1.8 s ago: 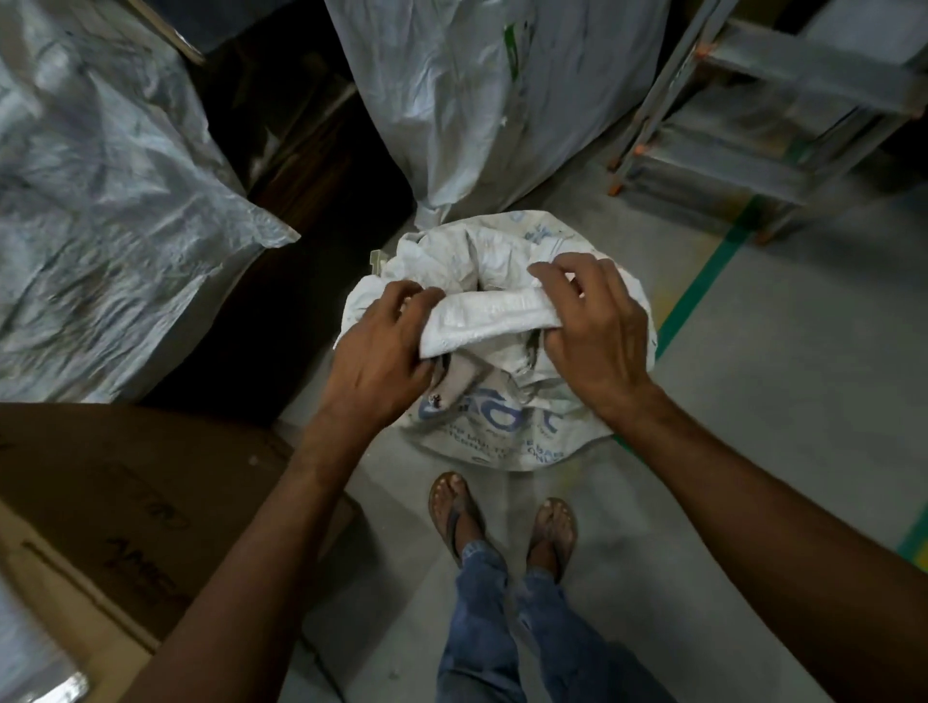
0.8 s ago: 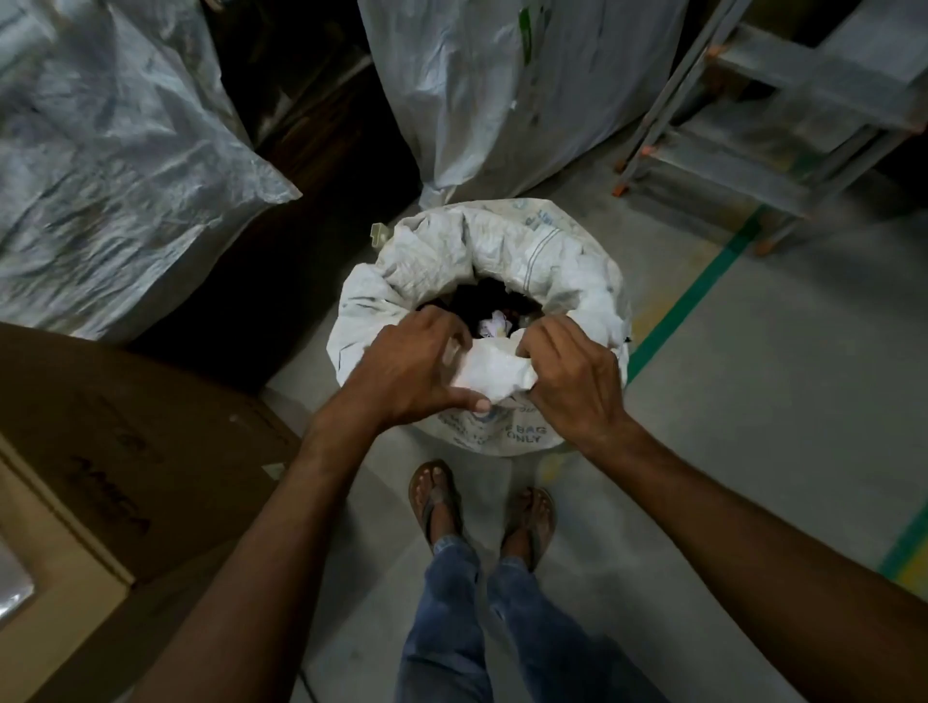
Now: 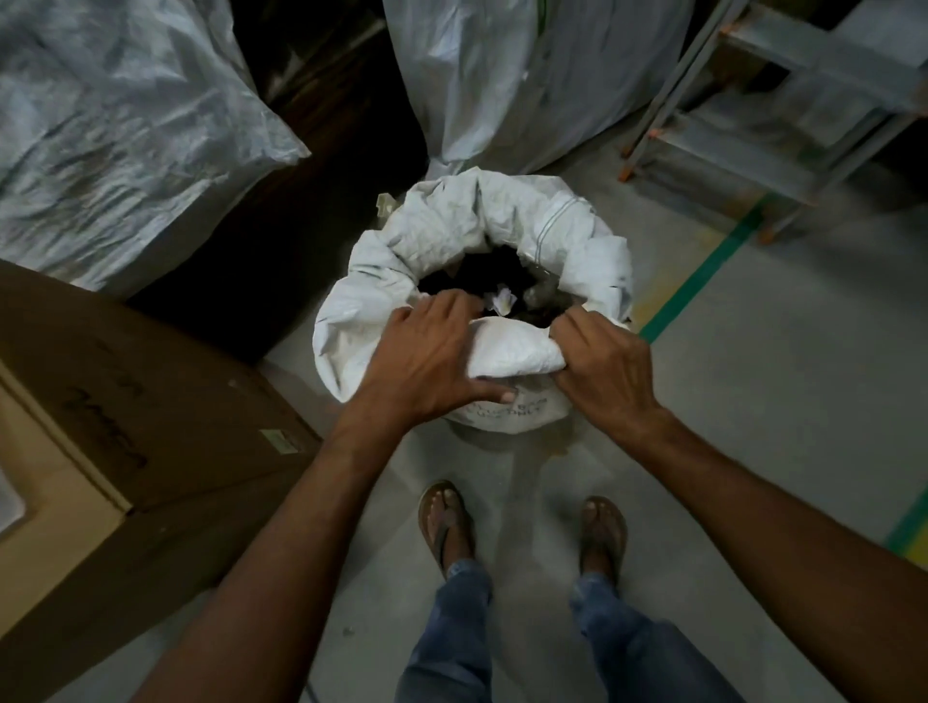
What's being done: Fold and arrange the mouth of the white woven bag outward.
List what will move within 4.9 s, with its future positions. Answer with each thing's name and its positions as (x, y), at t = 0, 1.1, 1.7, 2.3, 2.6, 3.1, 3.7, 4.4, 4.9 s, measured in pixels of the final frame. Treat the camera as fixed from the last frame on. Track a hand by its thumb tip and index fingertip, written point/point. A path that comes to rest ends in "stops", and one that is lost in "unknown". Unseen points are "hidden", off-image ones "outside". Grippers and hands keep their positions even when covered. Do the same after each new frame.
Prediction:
white woven bag with blue print: (481, 307) (531, 370) (531, 365) (509, 334) (500, 337) (505, 316) (504, 305) (516, 295) (500, 287)
left hand: (501, 382)/(479, 314) (545, 348)/(536, 307) (576, 409)/(555, 361) (580, 389)/(561, 367) (536, 301)/(553, 272) (574, 200)/(591, 186) (531, 236)/(553, 188) (543, 211)/(551, 175) (492, 182)/(489, 176)
right hand: (565, 326)/(568, 334) (555, 315)/(552, 315) (584, 342)/(571, 332) (567, 315)/(593, 286) (593, 291)/(597, 272) (587, 252)/(605, 236) (590, 239)/(581, 239) (572, 223)/(574, 197) (554, 206)/(574, 195)

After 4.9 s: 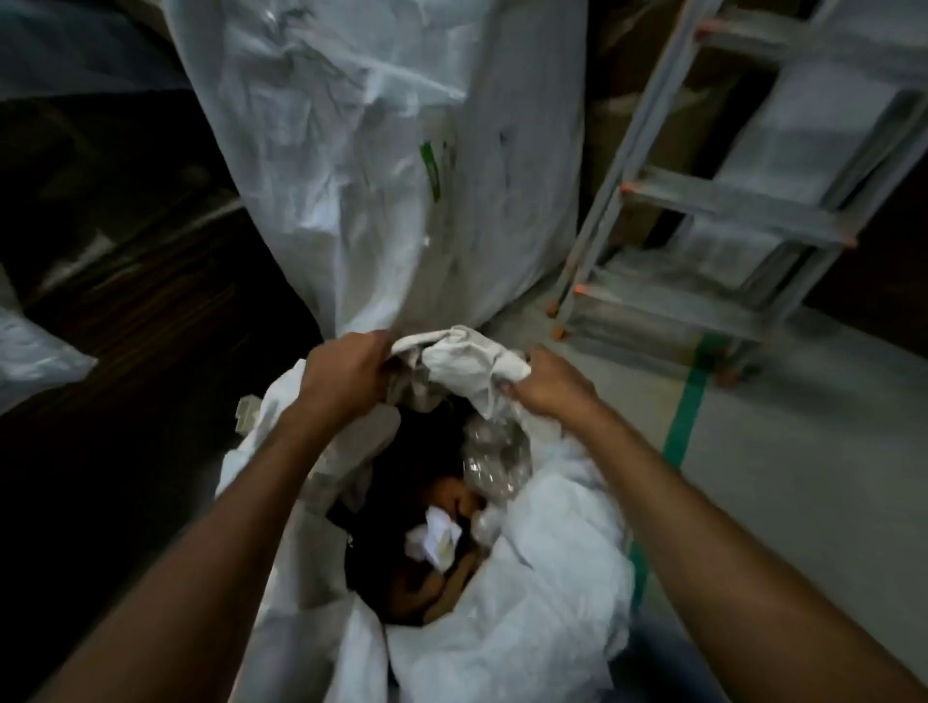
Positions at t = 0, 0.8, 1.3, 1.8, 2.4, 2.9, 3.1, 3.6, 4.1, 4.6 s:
white woven bag with blue print: (435, 522) (437, 485) (414, 498) (421, 496) (408, 504) (400, 501) (401, 494) (403, 493) (393, 492) (402, 523)
left hand: (397, 363)/(392, 355) (385, 391)/(364, 340) (351, 354)/(324, 325) (309, 396)/(304, 370) (252, 432)/(243, 439) (234, 430)/(211, 421) (264, 501)/(218, 438) (207, 481)/(227, 508) (196, 549)/(189, 548) (179, 577)/(188, 564)
right hand: (495, 382)/(518, 363) (428, 367)/(439, 364) (360, 337)/(381, 337) (365, 406)/(340, 351) (341, 361)/(361, 351) (276, 425)/(267, 414) (268, 425)/(285, 408) (278, 465)/(234, 443) (238, 473)/(206, 439) (338, 639)/(283, 637)

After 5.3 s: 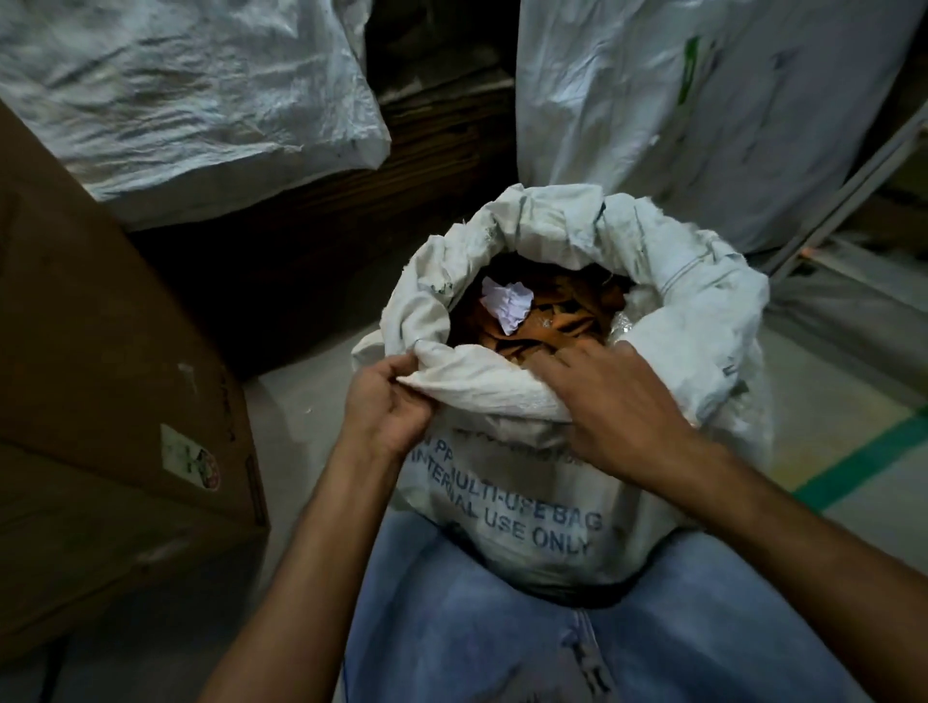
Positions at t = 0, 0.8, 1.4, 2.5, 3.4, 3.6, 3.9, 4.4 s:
white woven bag with blue print: (566, 384) (569, 392) (571, 400) (593, 404) (571, 401) (575, 400) (574, 398) (563, 400)
left hand: (430, 370)/(437, 344) (525, 456)/(507, 418) (552, 419)/(574, 355) (570, 417)/(625, 381) (588, 480)/(629, 434) (592, 480)/(638, 440) (607, 496)/(633, 445) (464, 382)/(425, 364)
right hand: (572, 415)/(534, 367) (584, 470)/(550, 375) (610, 422)/(607, 376) (740, 483)/(691, 419) (699, 421)/(724, 391) (686, 459)/(668, 398) (708, 454)/(690, 434) (665, 484)/(645, 459)

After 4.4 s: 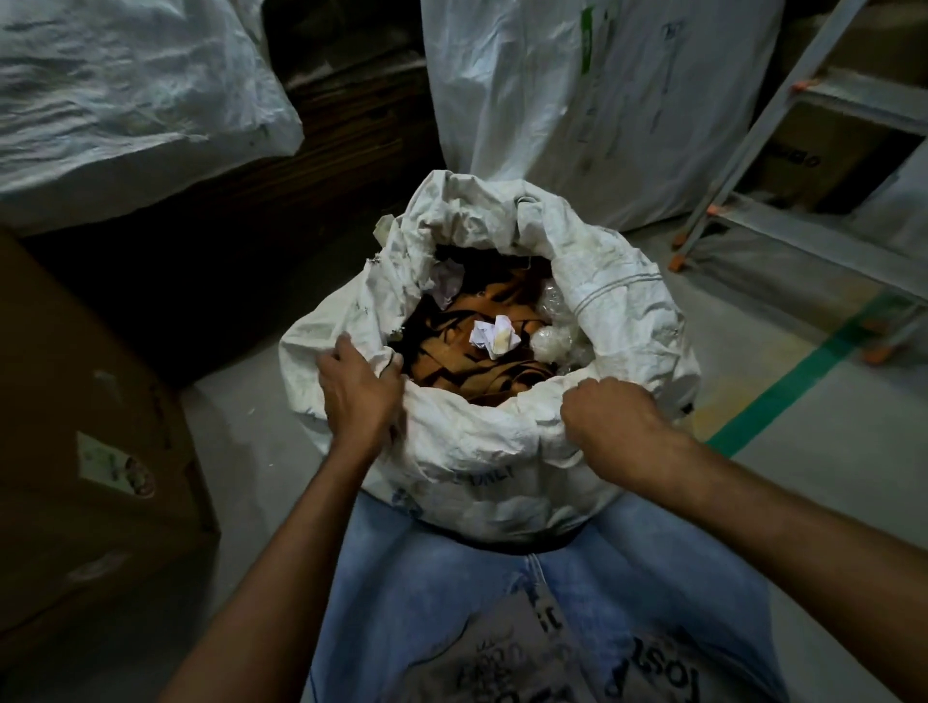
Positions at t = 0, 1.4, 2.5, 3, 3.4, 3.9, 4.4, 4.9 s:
white woven bag with blue print: (490, 359) (471, 320) (465, 310) (474, 314) (485, 317) (492, 305) (514, 281) (503, 289)
left hand: (394, 354)/(355, 341) (301, 285)/(317, 290) (405, 226)/(395, 187) (419, 195)/(419, 187) (476, 213)/(470, 192) (483, 193)/(478, 163) (561, 164)/(554, 163) (559, 199)/(607, 150)
right hand: (589, 424)/(571, 406) (387, 276)/(363, 231) (400, 201)/(431, 198) (464, 207)/(484, 203) (497, 208)/(511, 193) (565, 193)/(575, 200) (603, 159)/(603, 183) (622, 233)/(640, 197)

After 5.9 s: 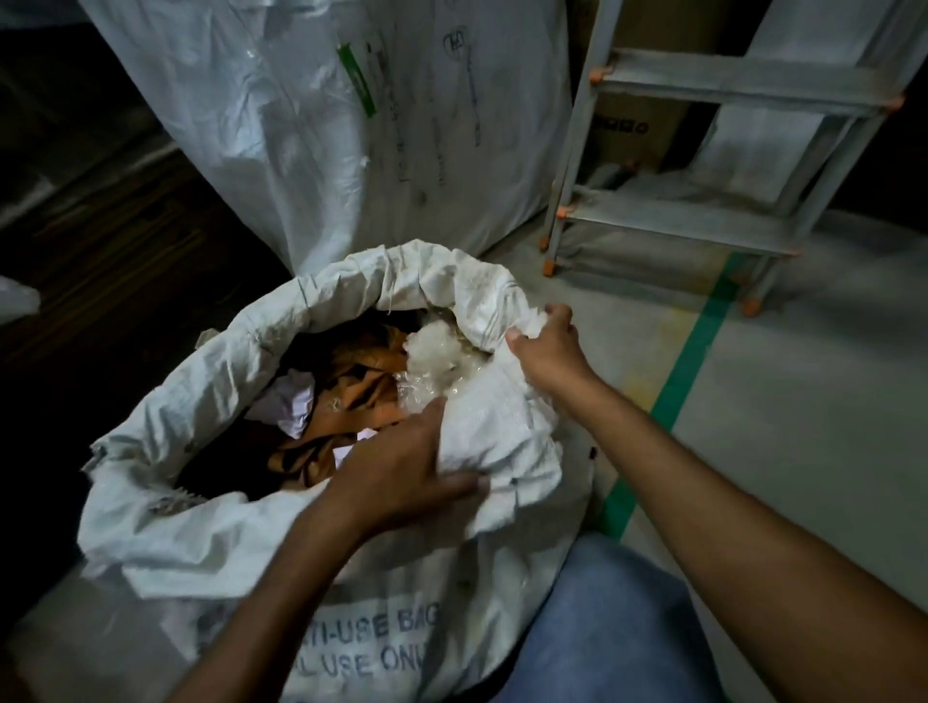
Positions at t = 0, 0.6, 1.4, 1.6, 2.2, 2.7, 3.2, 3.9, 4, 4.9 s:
white woven bag with blue print: (348, 464) (357, 536) (339, 558) (340, 567) (348, 572) (356, 543) (364, 519) (336, 472) (334, 463) (340, 443)
left hand: (490, 483)/(459, 401) (440, 637)/(423, 508) outside/(374, 602) outside/(354, 578) outside/(361, 650) (229, 597)/(136, 628) (101, 585)/(132, 565) (138, 447)/(113, 448) (122, 441)/(121, 462) (186, 360)/(185, 392)
right hand: (516, 332)/(548, 301) (555, 471)/(537, 460) (457, 604)/(421, 569) (464, 606)/(438, 599) outside/(362, 616) (424, 692)/outside (249, 511)/(140, 473) (157, 410)/(144, 387) (167, 419)/(141, 364) (265, 347)/(260, 305)

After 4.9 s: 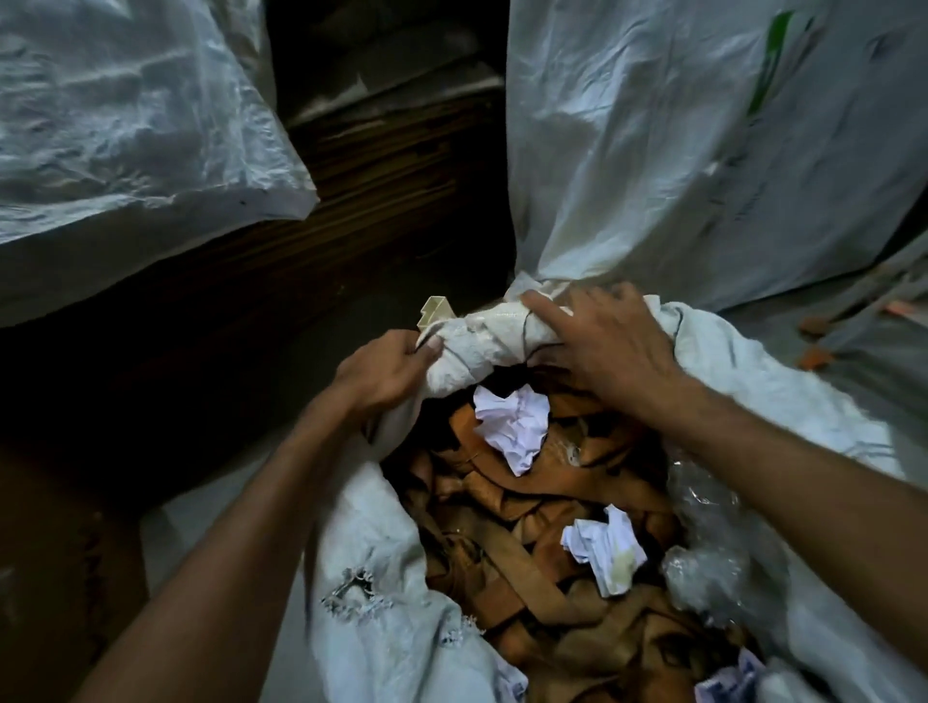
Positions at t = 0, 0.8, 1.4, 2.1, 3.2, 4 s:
white woven bag with blue print: (587, 515) (601, 498) (606, 479) (581, 520) (663, 659) outside
left hand: (443, 334)/(423, 368) (557, 296)/(530, 336) (575, 299)/(545, 302) (647, 324)/(646, 286) outside/(843, 658) outside
right hand: (528, 353)/(535, 299) (638, 285)/(635, 275) (688, 368)/(707, 302) (777, 436)/(849, 382) outside/(893, 508) outside

